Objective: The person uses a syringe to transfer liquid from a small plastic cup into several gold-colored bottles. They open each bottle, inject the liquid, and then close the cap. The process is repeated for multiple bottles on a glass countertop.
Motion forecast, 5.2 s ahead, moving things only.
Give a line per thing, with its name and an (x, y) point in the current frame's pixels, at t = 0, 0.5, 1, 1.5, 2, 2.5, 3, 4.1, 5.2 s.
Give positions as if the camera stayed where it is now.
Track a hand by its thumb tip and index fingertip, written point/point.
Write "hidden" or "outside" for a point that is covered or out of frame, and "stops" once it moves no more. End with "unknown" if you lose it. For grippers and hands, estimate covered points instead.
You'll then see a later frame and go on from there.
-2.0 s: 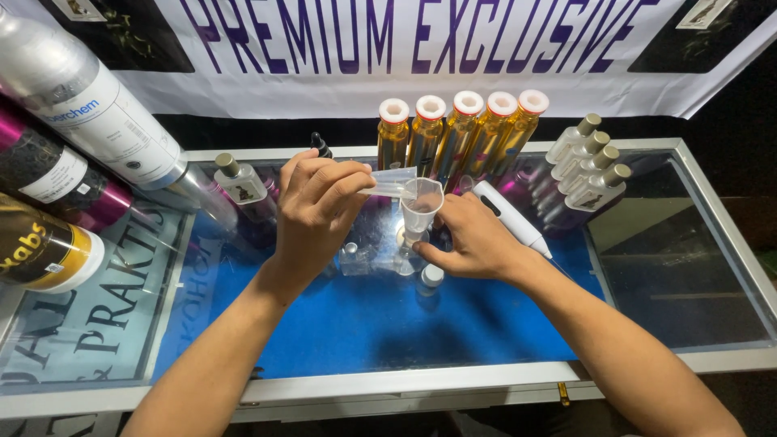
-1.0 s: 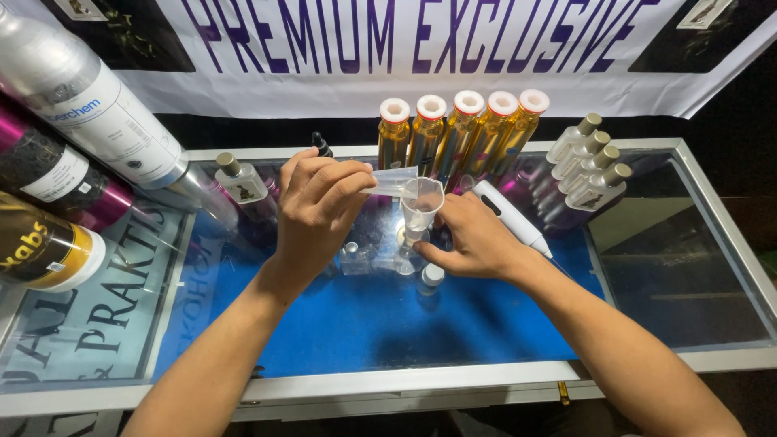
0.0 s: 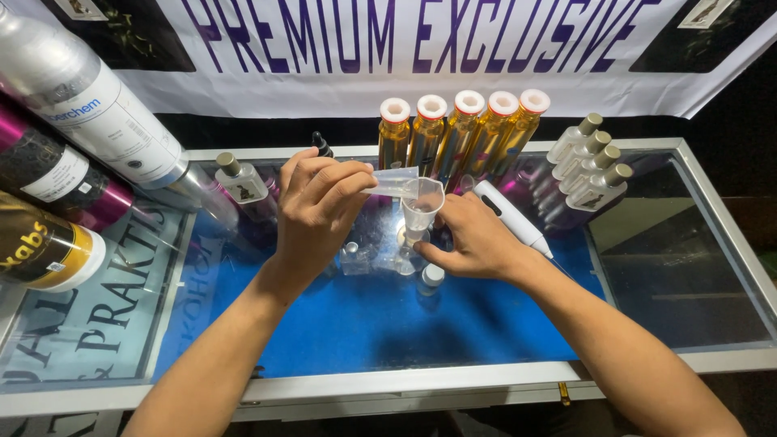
narrow clear plastic measuring cylinder: (382, 182) (383, 182) (383, 182) (385, 182) (386, 182) (388, 183) (390, 184) (366, 170) (369, 174)
left hand: (370, 182)/(377, 179) (371, 182)/(378, 179) (369, 181)/(378, 179) (371, 181)/(380, 179) (371, 179)/(382, 180) (370, 181)/(383, 181) (373, 184)/(385, 184) (375, 184)/(357, 152) (370, 199)/(365, 172)
right hand: (411, 247)/(410, 214) (411, 247)/(411, 215) (410, 247)/(412, 216) (409, 247)/(411, 216) (410, 246)/(411, 214) (413, 241)/(413, 214) (413, 241)/(413, 217) (407, 231)/(414, 196) (417, 223)/(416, 166)

